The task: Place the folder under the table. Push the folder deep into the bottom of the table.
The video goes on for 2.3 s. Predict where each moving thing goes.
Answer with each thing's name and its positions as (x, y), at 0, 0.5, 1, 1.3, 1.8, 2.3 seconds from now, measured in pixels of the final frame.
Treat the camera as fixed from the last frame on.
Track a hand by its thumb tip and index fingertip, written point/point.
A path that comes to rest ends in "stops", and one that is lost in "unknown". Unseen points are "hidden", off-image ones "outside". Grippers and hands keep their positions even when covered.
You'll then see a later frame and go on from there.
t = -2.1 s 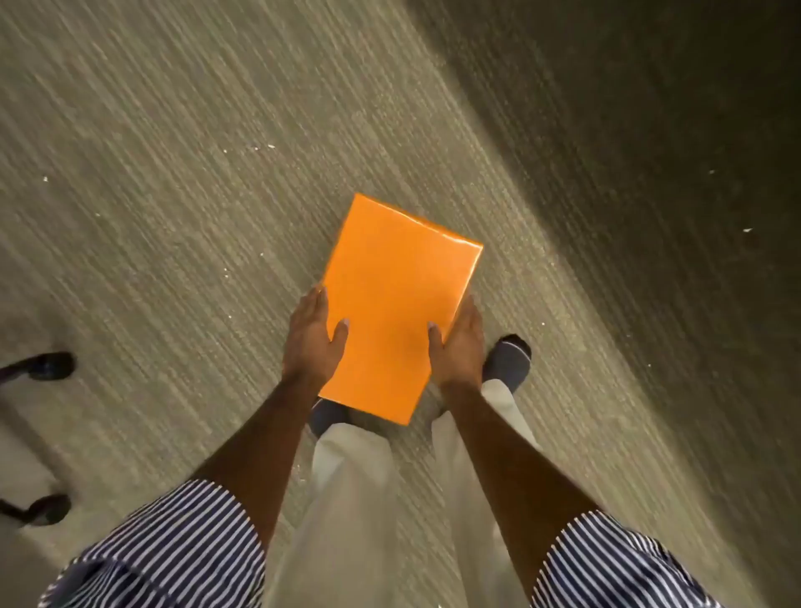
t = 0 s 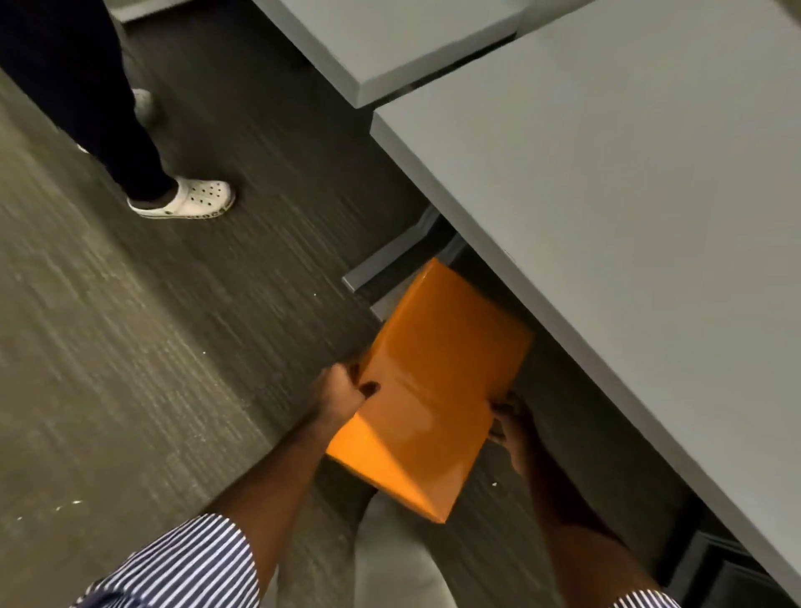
orange box-shaped folder: (432, 389) (453, 357) (454, 361) (452, 359) (455, 337) (471, 306)
left hand: (381, 391)/(368, 364) (417, 338)/(413, 321) (427, 333)/(432, 319) (432, 345)/(437, 324) (413, 355)/(424, 345) (420, 326)/(431, 308)

